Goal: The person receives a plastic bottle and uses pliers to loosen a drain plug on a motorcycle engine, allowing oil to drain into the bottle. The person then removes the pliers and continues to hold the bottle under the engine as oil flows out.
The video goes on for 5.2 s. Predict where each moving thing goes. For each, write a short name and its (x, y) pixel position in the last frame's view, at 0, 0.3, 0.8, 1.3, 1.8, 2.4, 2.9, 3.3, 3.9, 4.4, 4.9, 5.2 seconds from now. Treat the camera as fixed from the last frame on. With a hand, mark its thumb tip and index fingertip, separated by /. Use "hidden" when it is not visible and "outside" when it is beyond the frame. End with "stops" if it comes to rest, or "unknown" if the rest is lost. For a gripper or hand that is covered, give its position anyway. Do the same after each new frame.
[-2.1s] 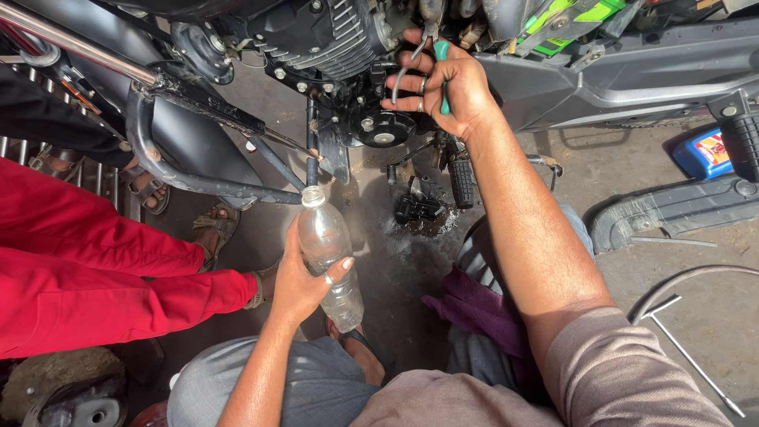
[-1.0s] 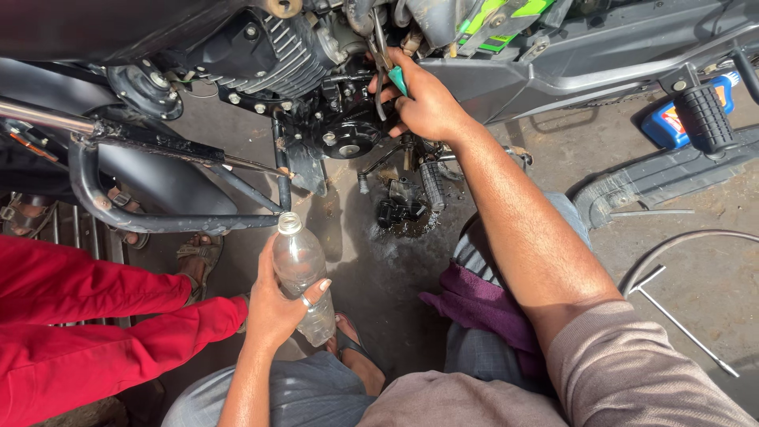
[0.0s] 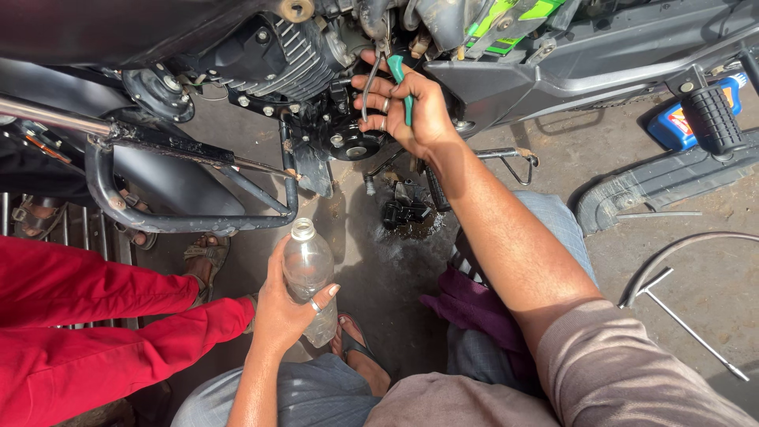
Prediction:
clear plastic bottle: (311, 281) (314, 285) (320, 283) (330, 287) (325, 290) (314, 297) (313, 299) (315, 301) (307, 305) (302, 310) (307, 309) (315, 310)
green-handled pliers: (387, 66) (384, 66) (377, 70) (387, 68) (378, 69) (370, 73) (366, 79) (366, 79) (365, 87) (358, 80) (369, 88) (371, 86)
left hand: (338, 291)/(290, 233) (340, 295)/(295, 238) (346, 295)/(303, 236) (357, 303)/(314, 238) (352, 304)/(308, 241) (340, 312)/(299, 251) (339, 314)/(298, 253) (342, 315)/(300, 254) (334, 319)/(290, 258) (328, 323)/(285, 263) (334, 324)/(291, 264) (343, 326)/(300, 264)
right hand: (398, 85)/(366, 51) (369, 80)/(368, 72) (339, 103)/(362, 89) (368, 109)/(382, 89) (383, 55)/(356, 56) (373, 103)/(349, 55) (359, 108)/(352, 77) (352, 100)/(351, 80) (366, 120)/(344, 80) (364, 114)/(339, 64) (376, 126)/(342, 81) (381, 118)/(349, 78)

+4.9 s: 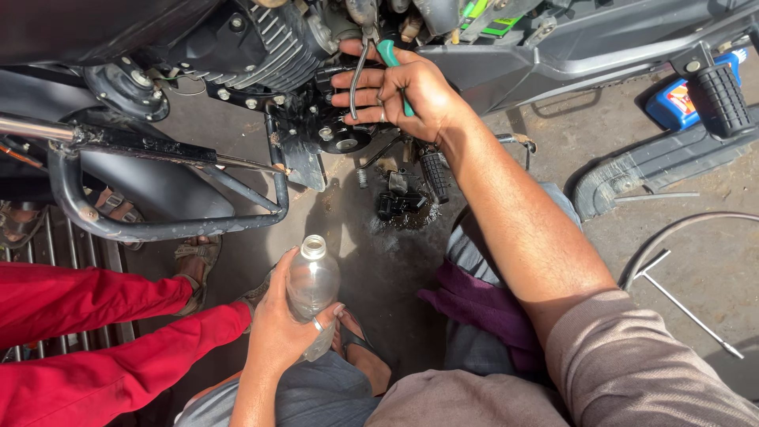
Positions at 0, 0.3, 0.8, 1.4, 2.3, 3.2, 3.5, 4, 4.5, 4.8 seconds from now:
clear plastic bottle: (313, 295) (321, 297) (322, 288) (343, 133) (368, 122) (382, 119) (385, 116) stops
green-handled pliers: (375, 53) (377, 51) (352, 66) (402, 100) (415, 98) (423, 95) (428, 90) (431, 91) (434, 86) (436, 81)
left hand: (342, 310)/(294, 248) (352, 313)/(304, 249) (350, 305)/(301, 241) (372, 156)/(306, 107) (393, 142)/(337, 91) (411, 136)/(352, 85) (415, 138)/(356, 84) (420, 136)/(361, 82) (418, 134)/(360, 81) (414, 132)/(356, 82)
right hand: (384, 96)/(344, 45) (388, 87)/(352, 42) (327, 102)/(354, 91) (411, 60)/(405, 117) (418, 82)/(388, 93) (432, 91)/(395, 90) (440, 85)/(405, 89) (443, 82)/(404, 85) (442, 80)/(407, 75) (433, 91)/(440, 82)

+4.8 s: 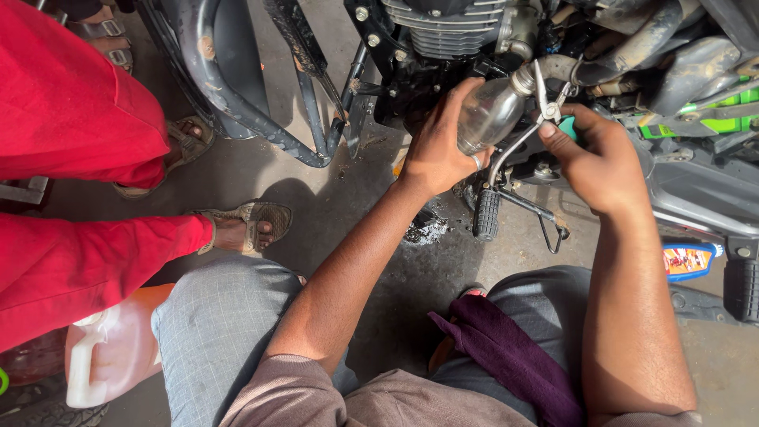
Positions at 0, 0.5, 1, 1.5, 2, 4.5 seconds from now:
clear plastic bottle: (482, 123) (475, 123) (460, 134) (449, 133) (462, 135) (457, 171)
green-handled pliers: (548, 121) (587, 167) (558, 164) (560, 167) (546, 172) (462, 179)
left hand: (491, 153)/(476, 75) (484, 155)/(468, 77) (476, 156)/(463, 81) (467, 156)/(453, 79) (485, 152)/(463, 81) (508, 189)/(475, 68)
right hand: (543, 129)/(547, 124) (585, 194)/(567, 184) (555, 208)/(533, 180) (558, 210)/(536, 179) (547, 210)/(526, 181) (473, 198)/(477, 191)

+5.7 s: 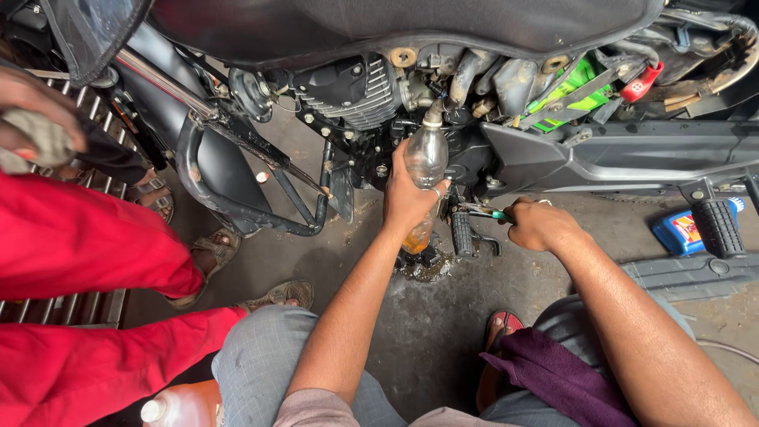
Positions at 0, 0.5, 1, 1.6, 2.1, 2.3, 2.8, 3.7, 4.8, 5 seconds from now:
clear plastic bottle: (423, 178) (424, 178) (424, 178) (426, 178) (424, 182) (424, 182) (423, 182) (426, 182) (433, 190) (431, 191)
green-handled pliers: (493, 213) (496, 214) (496, 223) (499, 220) (500, 220) (501, 221) (500, 207) (476, 151) (491, 156) (490, 156)
left hand: (446, 185)/(407, 139) (447, 186)/(409, 139) (447, 186)/(409, 140) (449, 187)/(410, 139) (448, 188)/(409, 140) (446, 189)/(409, 141) (447, 190)/(408, 141) (449, 197)/(414, 144) (451, 209)/(421, 156) (446, 210)/(418, 158)
right hand: (518, 230)/(509, 220) (520, 231)/(510, 220) (514, 239)/(505, 234) (522, 237)/(506, 231) (523, 235)/(507, 230) (523, 235)/(508, 230) (521, 226)/(512, 210) (489, 184)/(487, 153) (509, 191)/(505, 163) (509, 189)/(504, 162)

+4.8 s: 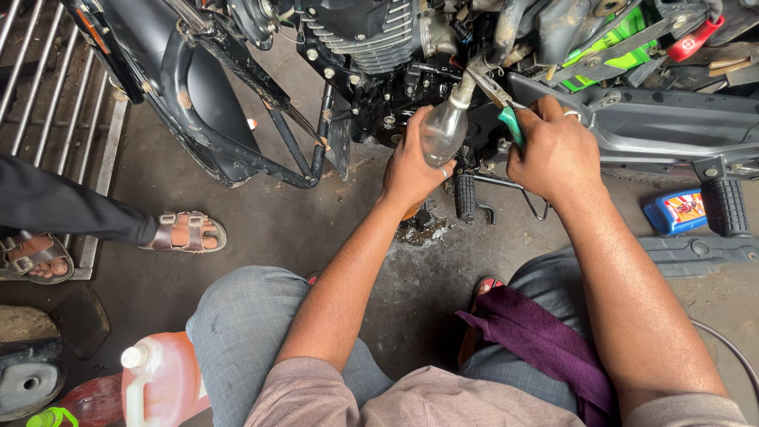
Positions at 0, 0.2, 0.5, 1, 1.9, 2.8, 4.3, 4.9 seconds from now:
clear plastic bottle: (436, 145) (434, 147) (432, 151) (425, 153) (419, 154) (426, 148) (433, 147) (433, 149)
left hand: (453, 167)/(426, 106) (448, 168)/(423, 108) (446, 172)/(423, 112) (444, 175)/(418, 113) (437, 175)/(410, 115) (445, 169)/(417, 105) (450, 171)/(426, 106) (450, 174)/(425, 109)
right hand: (520, 150)/(519, 118) (521, 148)/(518, 117) (522, 148)/(518, 118) (509, 153)/(492, 127) (500, 154)/(484, 129) (496, 155)/(485, 127) (502, 156)/(494, 126) (501, 158)/(493, 127)

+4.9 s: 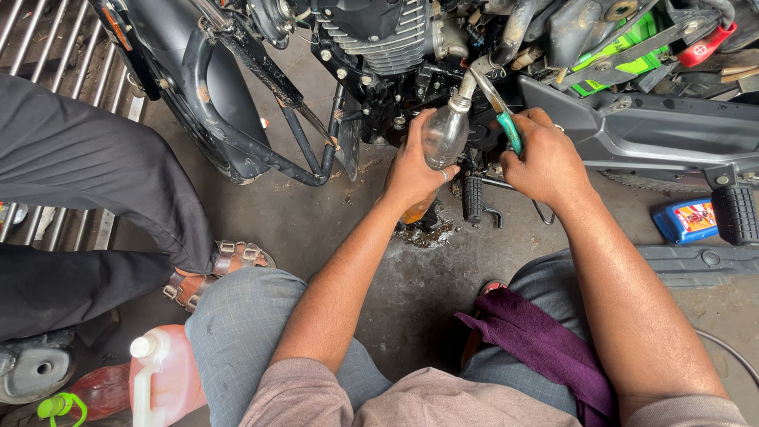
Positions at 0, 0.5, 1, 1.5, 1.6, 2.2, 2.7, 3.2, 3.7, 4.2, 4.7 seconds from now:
clear plastic bottle: (439, 148) (435, 151) (433, 154) (442, 145) (444, 144) (448, 143) (448, 140) (461, 137) stops
green-handled pliers: (503, 116) (502, 116) (504, 114) (507, 111) (507, 111) (507, 109) (505, 109) (513, 117) (520, 117) (520, 120) (517, 114)
left hand: (455, 173)/(431, 109) (452, 175)/(428, 112) (449, 177)/(426, 116) (459, 170)/(435, 105) (461, 168)/(436, 103) (470, 163)/(439, 98) (473, 153)/(438, 89) (484, 146)/(448, 80) stops
right hand: (507, 157)/(499, 127) (507, 157)/(499, 126) (508, 156)/(501, 124) (511, 152)/(510, 119) (511, 152)/(511, 117) (511, 153)/(516, 112) (506, 153)/(516, 108) (512, 155)/(511, 123) (519, 155)/(513, 127) (518, 156)/(511, 128) (511, 165)/(527, 114)

